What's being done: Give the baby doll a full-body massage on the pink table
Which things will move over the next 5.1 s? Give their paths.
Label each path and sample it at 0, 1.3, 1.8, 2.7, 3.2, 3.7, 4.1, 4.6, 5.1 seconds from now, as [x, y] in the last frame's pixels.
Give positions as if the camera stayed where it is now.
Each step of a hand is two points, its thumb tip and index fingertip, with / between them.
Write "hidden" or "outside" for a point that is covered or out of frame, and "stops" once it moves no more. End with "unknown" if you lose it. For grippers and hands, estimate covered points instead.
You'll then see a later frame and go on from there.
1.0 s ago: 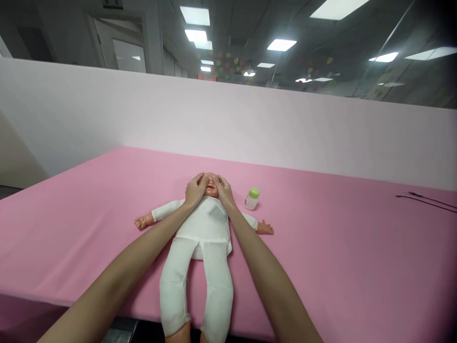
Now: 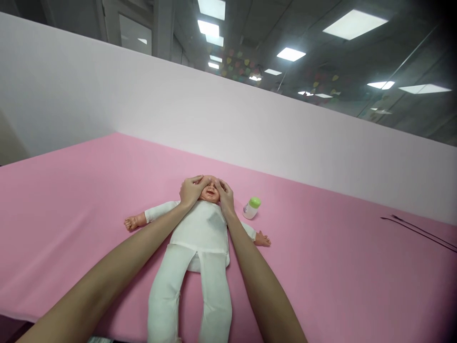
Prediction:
baby doll in white outfit: [201, 246] [201, 242] [201, 242] [199, 236] [198, 239] [198, 245] stops
left hand: [208, 178]/[205, 178] [200, 191]/[202, 181] [198, 189]/[203, 182] [172, 213]/[174, 199] [147, 215]/[138, 214] [189, 211]/[189, 207] [184, 208]/[187, 203] [178, 207]/[185, 201] [172, 196]/[172, 195]
right hand: [217, 181]/[216, 179] [216, 195]/[218, 184] [220, 194]/[217, 185] [229, 223]/[231, 224] [254, 236]/[264, 243] [225, 217]/[226, 210] [229, 219]/[229, 213] [230, 225]/[228, 215] [241, 214]/[242, 216]

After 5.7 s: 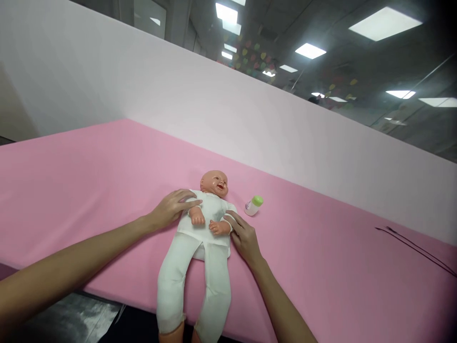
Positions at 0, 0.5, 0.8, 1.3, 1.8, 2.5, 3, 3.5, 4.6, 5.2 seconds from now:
left hand: [186, 204]/[200, 202] [181, 188]/[181, 188] [188, 204]/[202, 204] [180, 186]/[179, 188] [186, 205]/[200, 204] [183, 192]/[185, 189] [183, 192]/[185, 189] [185, 205]/[199, 205] [181, 189]/[182, 190] [187, 204]/[198, 203]
right hand: [232, 226]/[223, 218] [241, 213]/[242, 212] [234, 226]/[224, 216] [243, 213]/[243, 212] [236, 229]/[223, 217] [238, 220]/[236, 211] [239, 217]/[236, 211] [234, 231]/[223, 219] [240, 215]/[236, 213] [235, 230]/[225, 217]

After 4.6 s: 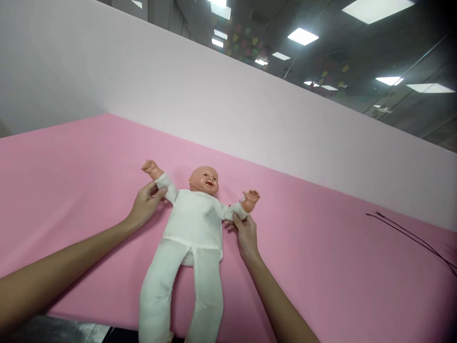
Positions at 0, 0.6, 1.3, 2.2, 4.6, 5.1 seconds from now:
baby doll in white outfit: [192, 242] [192, 243] [192, 242] [183, 230] [191, 246] [191, 246]
left hand: [168, 189]/[169, 190] [174, 205]/[186, 204] [174, 207]/[188, 206] [149, 184]/[141, 184] unknown
right hand: [232, 213]/[229, 211] [228, 229]/[217, 216] [228, 231]/[214, 218] [253, 215]/[255, 214] outside [222, 232]/[228, 210]

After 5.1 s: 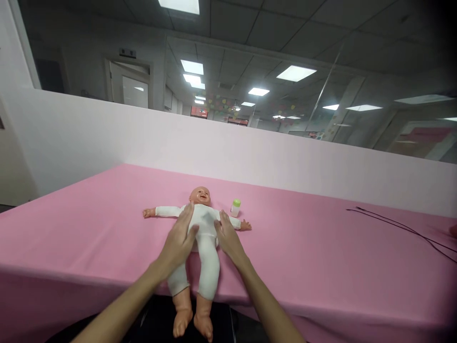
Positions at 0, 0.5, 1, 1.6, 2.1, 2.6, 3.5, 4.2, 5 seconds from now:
baby doll in white outfit: [197, 234] [197, 234] [195, 232] [195, 231] [194, 233] [194, 245] stops
left hand: [196, 225]/[193, 207] [177, 216]/[174, 210] [173, 217]/[169, 207] [162, 205]/[157, 206] [169, 232]/[172, 241] [182, 195]/[179, 204] [181, 213]/[183, 210] [179, 217]/[182, 213] [183, 207]/[178, 215]
right hand: [214, 219]/[218, 211] [220, 222]/[223, 217] [226, 223]/[227, 221] [231, 216]/[238, 218] [224, 244]/[217, 245] [218, 203]/[218, 212] [222, 232]/[219, 227] [217, 224]/[216, 217] [218, 216]/[219, 224]

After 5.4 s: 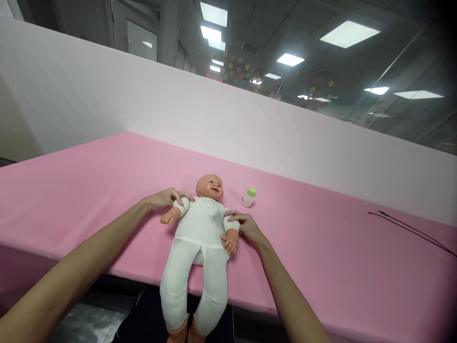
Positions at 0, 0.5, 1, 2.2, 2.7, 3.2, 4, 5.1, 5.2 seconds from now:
left hand: [181, 209]/[182, 206] [189, 188]/[190, 187] [183, 206]/[185, 202] [188, 205]/[192, 200] [190, 196]/[192, 192] [187, 200]/[193, 191] [190, 205]/[191, 202] [191, 202]/[192, 198] unknown
right hand: [229, 225]/[229, 221] [234, 211]/[230, 213] [231, 227]/[231, 223] [230, 222]/[229, 215] [230, 223]/[229, 216] [230, 223]/[228, 212] [233, 218]/[229, 214] stops

